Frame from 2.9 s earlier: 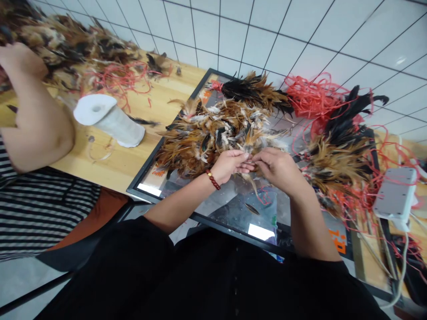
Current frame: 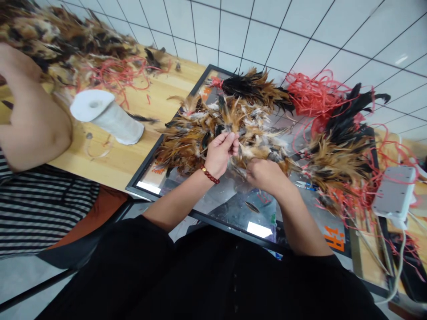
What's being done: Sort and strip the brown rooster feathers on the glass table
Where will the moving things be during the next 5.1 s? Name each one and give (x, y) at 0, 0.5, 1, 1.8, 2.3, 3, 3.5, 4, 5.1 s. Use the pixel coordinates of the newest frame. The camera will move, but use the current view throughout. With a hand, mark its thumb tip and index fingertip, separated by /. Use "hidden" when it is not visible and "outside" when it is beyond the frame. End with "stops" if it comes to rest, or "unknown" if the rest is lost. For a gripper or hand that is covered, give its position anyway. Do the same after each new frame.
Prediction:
small bunch of brown feathers: (231, 120) (261, 154) (260, 140) (247, 125) (257, 140) (254, 142) (258, 147) (252, 142) (237, 124)
left hand: (238, 130)/(238, 138) (255, 158)/(253, 163) (258, 154)/(254, 162) (246, 142)/(246, 147) (246, 150)/(244, 158) (250, 148)/(248, 155) (256, 158)/(253, 165) (254, 150)/(253, 154) (243, 138)/(242, 144)
right hand: (250, 174)/(251, 175) (263, 163)/(259, 165) (274, 151)/(269, 152) (264, 158)/(261, 161) (270, 154)/(268, 157) (257, 154)/(257, 158) (259, 156)/(256, 160) (247, 156)/(254, 133) (275, 145)/(269, 144)

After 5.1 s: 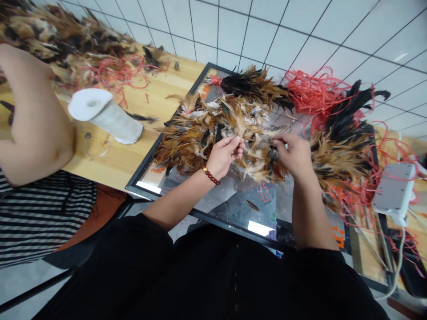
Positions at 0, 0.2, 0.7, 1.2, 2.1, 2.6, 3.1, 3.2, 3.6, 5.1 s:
small bunch of brown feathers: (237, 122) (237, 122) (233, 121) (232, 121) (251, 132) (254, 136) (251, 137) (243, 131) (236, 127) (280, 163)
left hand: (243, 136)/(242, 143) (243, 138)/(243, 144) (239, 135)/(240, 141) (238, 134)/(239, 139) (251, 145)/(248, 149) (250, 148)/(248, 153) (253, 149)/(249, 155) (248, 143)/(246, 148) (247, 140)/(244, 144) (281, 189)/(271, 187)
right hand: (275, 143)/(269, 143) (276, 133)/(271, 130) (289, 128)/(287, 125) (261, 151)/(258, 154) (256, 151)/(254, 144) (256, 152)/(257, 157) (261, 146)/(262, 139) (251, 152)/(257, 151) (249, 147)/(253, 153) (264, 174)/(268, 175)

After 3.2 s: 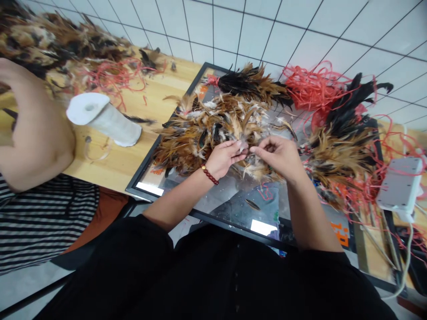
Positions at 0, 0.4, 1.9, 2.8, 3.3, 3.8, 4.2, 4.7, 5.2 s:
small bunch of brown feathers: (240, 130) (233, 125) (279, 160) (255, 132) (248, 135) (278, 152) (256, 156) (269, 162) (284, 174)
left hand: (246, 141)/(244, 146) (244, 138)/(242, 143) (280, 187)/(270, 185) (256, 145)/(256, 152) (254, 148)/(252, 157) (269, 166)/(260, 175) (260, 166)/(251, 174) (272, 150)/(271, 150) unknown
right hand: (249, 150)/(256, 149) (247, 145)/(251, 151) (263, 172)/(267, 173) (253, 165)/(261, 135) (251, 160)/(256, 143) (260, 155)/(263, 160) (261, 163)/(250, 152) (274, 149)/(269, 159) (281, 152)/(274, 163)

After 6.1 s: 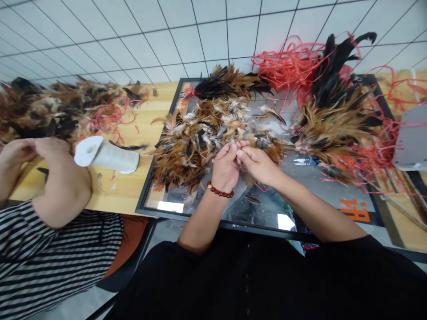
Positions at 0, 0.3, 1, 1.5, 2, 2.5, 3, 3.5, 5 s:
small bunch of brown feathers: (242, 164) (235, 162) (252, 167) (248, 166) (244, 167) (249, 167) (241, 166) (232, 162) (241, 172)
short red string scrap: hidden hidden (264, 143) (281, 127) (269, 134) (261, 139) (252, 142) (259, 155) hidden
left hand: (239, 141)/(238, 145) (222, 137)/(224, 144) (265, 148)/(261, 154) (259, 145)/(255, 152) (252, 143)/(248, 149) (262, 148)/(259, 156) (250, 141)/(247, 151) (236, 137)/(237, 145) (253, 156)/(253, 162)
right hand: (234, 151)/(241, 165) (259, 158)/(260, 163) (259, 149)/(263, 151) (287, 103)/(297, 114) (276, 116)/(285, 122) (263, 123)/(273, 128) (254, 140)/(258, 145) (260, 155)/(258, 157) (328, 180)/(326, 183)

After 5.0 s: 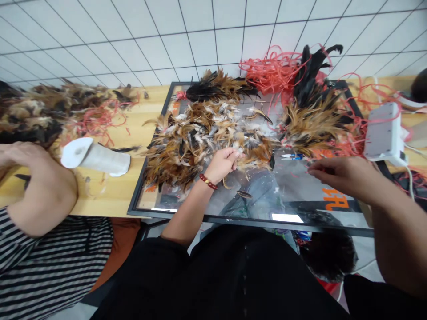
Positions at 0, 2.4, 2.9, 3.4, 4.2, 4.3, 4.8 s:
small bunch of brown feathers: (232, 169) (223, 166) (220, 166) stops
left hand: (242, 153)/(242, 159) (225, 147)/(223, 153) stops

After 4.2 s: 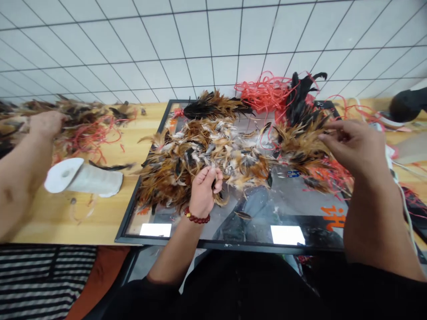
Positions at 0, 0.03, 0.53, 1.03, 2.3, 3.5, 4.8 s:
small bunch of brown feathers: (218, 188) (217, 188) (218, 189) (217, 189) (224, 187) (229, 195) (232, 193)
red plastic string: hidden hidden (335, 176) (352, 166) (245, 171) (237, 176) (240, 176)
left hand: (220, 169)/(219, 173) (220, 169)/(219, 173) (221, 169)/(220, 173) (221, 169)/(219, 173) (233, 168)/(232, 174) (241, 177)/(240, 189) (242, 178)/(240, 188)
right hand: (317, 138)/(320, 127) (323, 140)/(324, 132) (327, 175)/(331, 177) (354, 164)/(354, 160) unknown

